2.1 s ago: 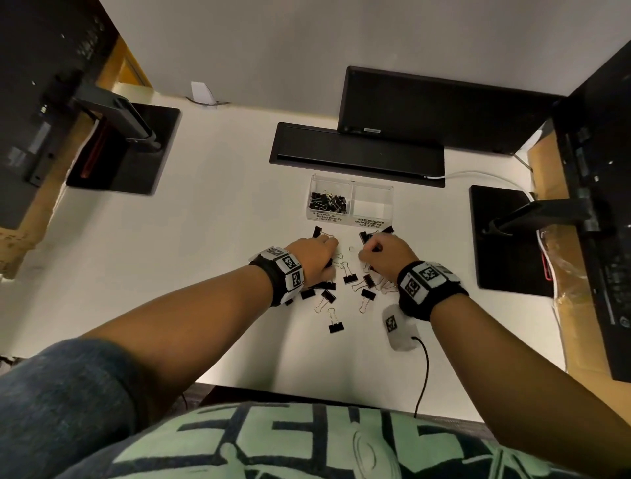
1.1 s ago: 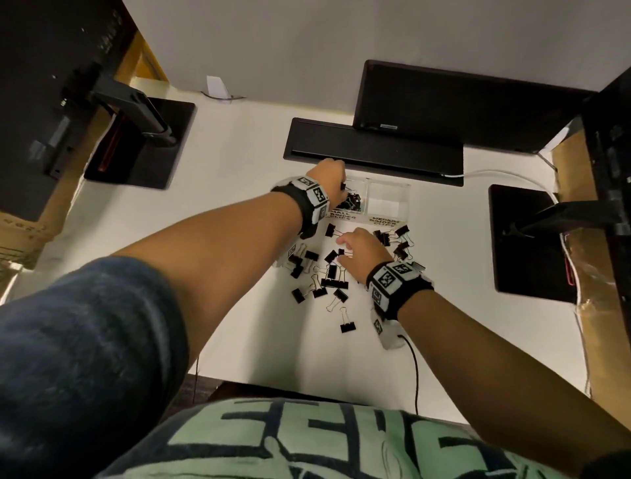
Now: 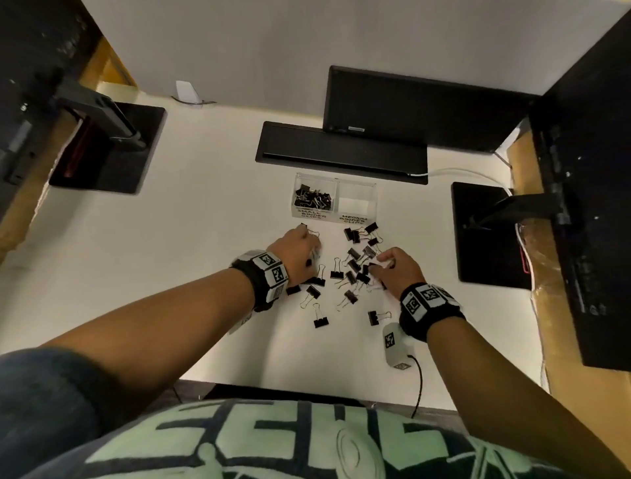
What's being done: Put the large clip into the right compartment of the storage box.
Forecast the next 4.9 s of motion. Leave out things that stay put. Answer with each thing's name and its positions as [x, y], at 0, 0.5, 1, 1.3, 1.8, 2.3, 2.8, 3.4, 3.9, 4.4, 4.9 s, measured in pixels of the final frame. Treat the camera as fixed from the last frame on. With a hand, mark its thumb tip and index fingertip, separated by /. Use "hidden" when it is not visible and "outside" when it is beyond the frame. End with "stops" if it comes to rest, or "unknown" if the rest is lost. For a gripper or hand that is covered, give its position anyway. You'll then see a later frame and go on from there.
left hand: [315, 267]/[318, 248] [346, 272]/[355, 256] [358, 280]/[357, 267] [354, 280]/[352, 271] [338, 260]/[341, 257] [338, 229]/[342, 239] [349, 253]/[358, 240] [348, 252]/[351, 240] [321, 258]/[327, 266] [300, 266]/[303, 268] [263, 279]/[261, 270]
right hand: [370, 266]/[378, 260] [370, 273]/[373, 270] [373, 278]/[378, 279] [372, 276]/[376, 279] [378, 238]/[383, 234] [367, 261]/[372, 263] [395, 239]/[393, 239] [367, 248]/[365, 239] [375, 282]/[366, 293] [376, 321]/[377, 324] [336, 307]/[331, 313]

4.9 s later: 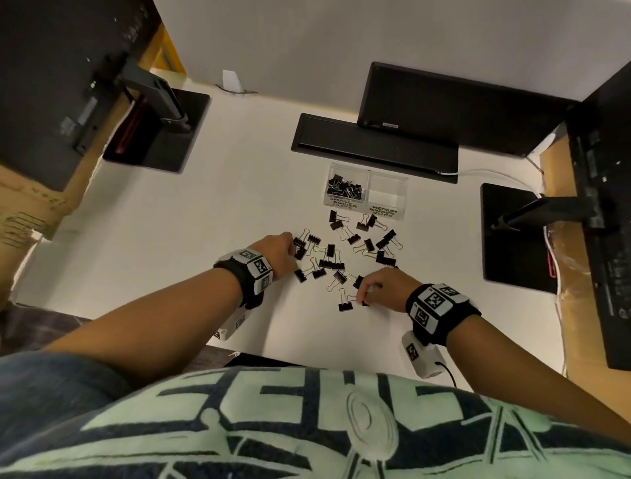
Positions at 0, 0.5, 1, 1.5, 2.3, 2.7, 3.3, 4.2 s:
left hand: [295, 260]/[292, 252] [293, 234]/[292, 239] [311, 180]/[319, 189] [338, 186]/[351, 182] [314, 254]/[319, 246] [328, 264]/[325, 254] [328, 258]/[324, 250] [393, 186]/[386, 185]
right hand: [363, 292]/[358, 297] [356, 209]/[358, 217] [359, 185]/[346, 172] [368, 247]/[351, 246] [348, 251]/[340, 249] [336, 265]/[333, 257] [346, 256]/[342, 250] [392, 244]/[383, 226]

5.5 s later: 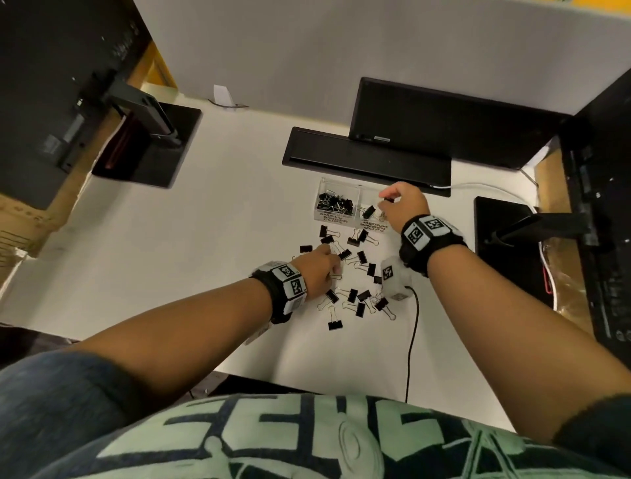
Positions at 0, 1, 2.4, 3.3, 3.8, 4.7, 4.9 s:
large black binder clip: [335, 323] [335, 323] [335, 323] [335, 323] [327, 326] [376, 206] hidden
left hand: [325, 277]/[337, 270] [335, 298]/[332, 289] [363, 198]/[372, 192] [306, 304]/[299, 291] [296, 283]/[298, 265] [317, 266]/[323, 261] [346, 244]/[352, 237]
right hand: [382, 201]/[379, 194] [359, 289]/[357, 274] [395, 203]/[389, 193] [354, 303]/[347, 293] [332, 327]/[321, 313] [375, 206]/[375, 200] [392, 212]/[386, 199]

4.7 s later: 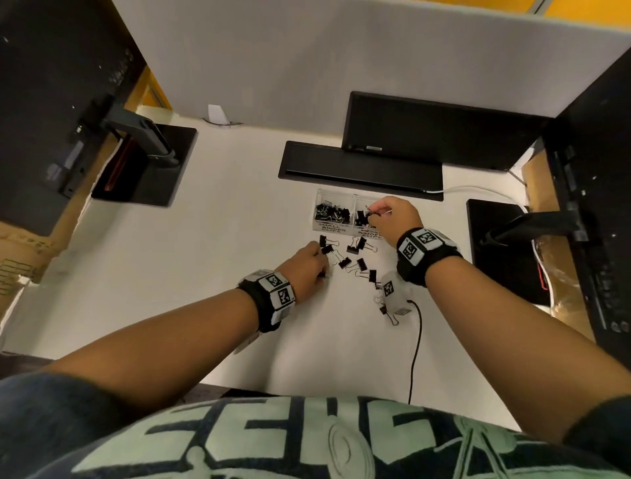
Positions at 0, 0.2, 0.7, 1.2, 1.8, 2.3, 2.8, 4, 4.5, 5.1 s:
large black binder clip: [385, 311] [385, 311] [385, 311] [385, 311] [385, 311] [385, 311] [385, 311] [364, 234] hidden hidden
large black binder clip: hidden hidden hidden hidden hidden hidden hidden hidden [366, 272] [390, 268]
left hand: [319, 276]/[324, 270] [346, 253]/[351, 245] [372, 221]/[379, 214] [372, 275]/[377, 264] [355, 274]/[358, 274] [352, 279]/[364, 270] [353, 281]/[353, 265] [341, 260]/[349, 257] [378, 209]/[380, 201] [354, 235]/[360, 229]
right hand: [372, 215]/[371, 208] [388, 219]/[382, 207] [391, 298]/[389, 286] [375, 292]/[382, 272] [385, 283]/[385, 276] [383, 201]/[384, 192] [385, 303]/[385, 295] [364, 236]/[355, 237] [365, 271]/[364, 268] [389, 238]/[385, 238]

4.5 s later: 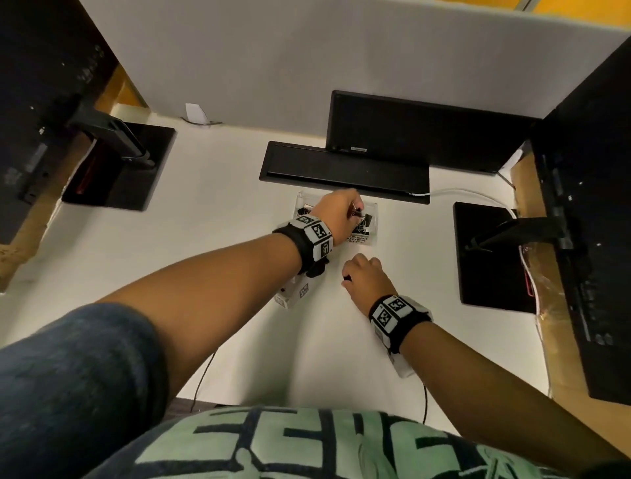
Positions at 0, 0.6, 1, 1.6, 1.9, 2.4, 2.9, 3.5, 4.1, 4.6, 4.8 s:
large black binder clip: [304, 245] [304, 245] [304, 245] [304, 245] [304, 245] [304, 245] [304, 245] [304, 245] [327, 274] [356, 286] [360, 286]
large black binder clip: [266, 281] [266, 281] [266, 281] [266, 281] [266, 281] [268, 275] [277, 271] [278, 258] [315, 212] [357, 217] hidden
large black binder clip: [347, 278] [370, 275] [370, 275] [362, 283] [327, 272] [340, 244] [355, 213] hidden hidden hidden hidden
large black binder clip: [306, 254] [306, 254] [306, 254] [306, 254] [306, 254] [306, 262] [361, 214] hidden hidden hidden hidden
left hand: [358, 214]/[361, 206] [334, 241]/[340, 235] [314, 270]/[324, 262] [307, 255]/[306, 247] [260, 252]/[260, 247] [276, 280]/[263, 267] [276, 274]/[269, 267] [275, 259]/[270, 257] [320, 212]/[317, 209] [349, 216]/[355, 206] [348, 219]/[357, 212]
right hand: [347, 278]/[346, 274] [370, 244]/[365, 245] [377, 220]/[366, 219] [363, 282]/[355, 272] [327, 271]/[317, 263] [303, 269]/[303, 267] [346, 208]/[346, 214] [317, 240]/[307, 237] [324, 270]/[323, 269] [353, 285]/[348, 277] [357, 289]/[353, 278]

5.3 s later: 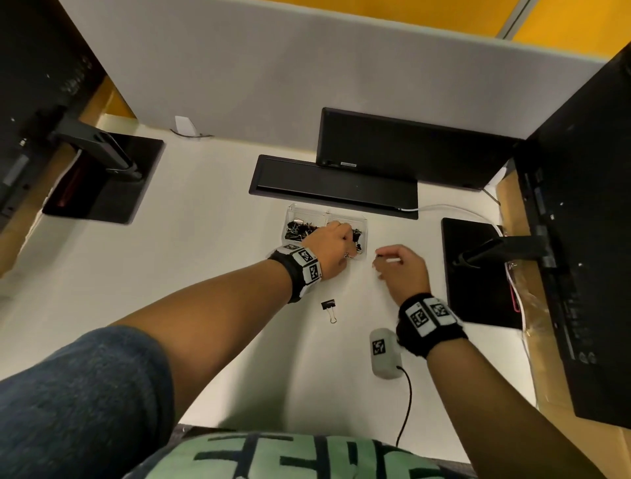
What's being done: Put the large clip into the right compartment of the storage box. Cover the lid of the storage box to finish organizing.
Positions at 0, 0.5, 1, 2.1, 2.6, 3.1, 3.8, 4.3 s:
large black binder clip: [386, 261] [371, 225] [360, 236] hidden hidden hidden hidden hidden
large black binder clip: [328, 306] [328, 306] [330, 308] [337, 226] hidden hidden hidden hidden
left hand: [346, 258]/[355, 250] [344, 268]/[357, 240] [322, 306]/[336, 297] [330, 229]/[337, 223] [307, 213]/[295, 198] [340, 228]/[338, 228] [300, 201]/[287, 191] [286, 197]/[292, 194]
right hand: [377, 260]/[376, 253] [363, 224]/[361, 220] [358, 237]/[358, 234] [357, 239]/[355, 243] [348, 227]/[358, 237] [347, 240]/[351, 245] [346, 204]/[369, 201] [359, 211]/[364, 206]

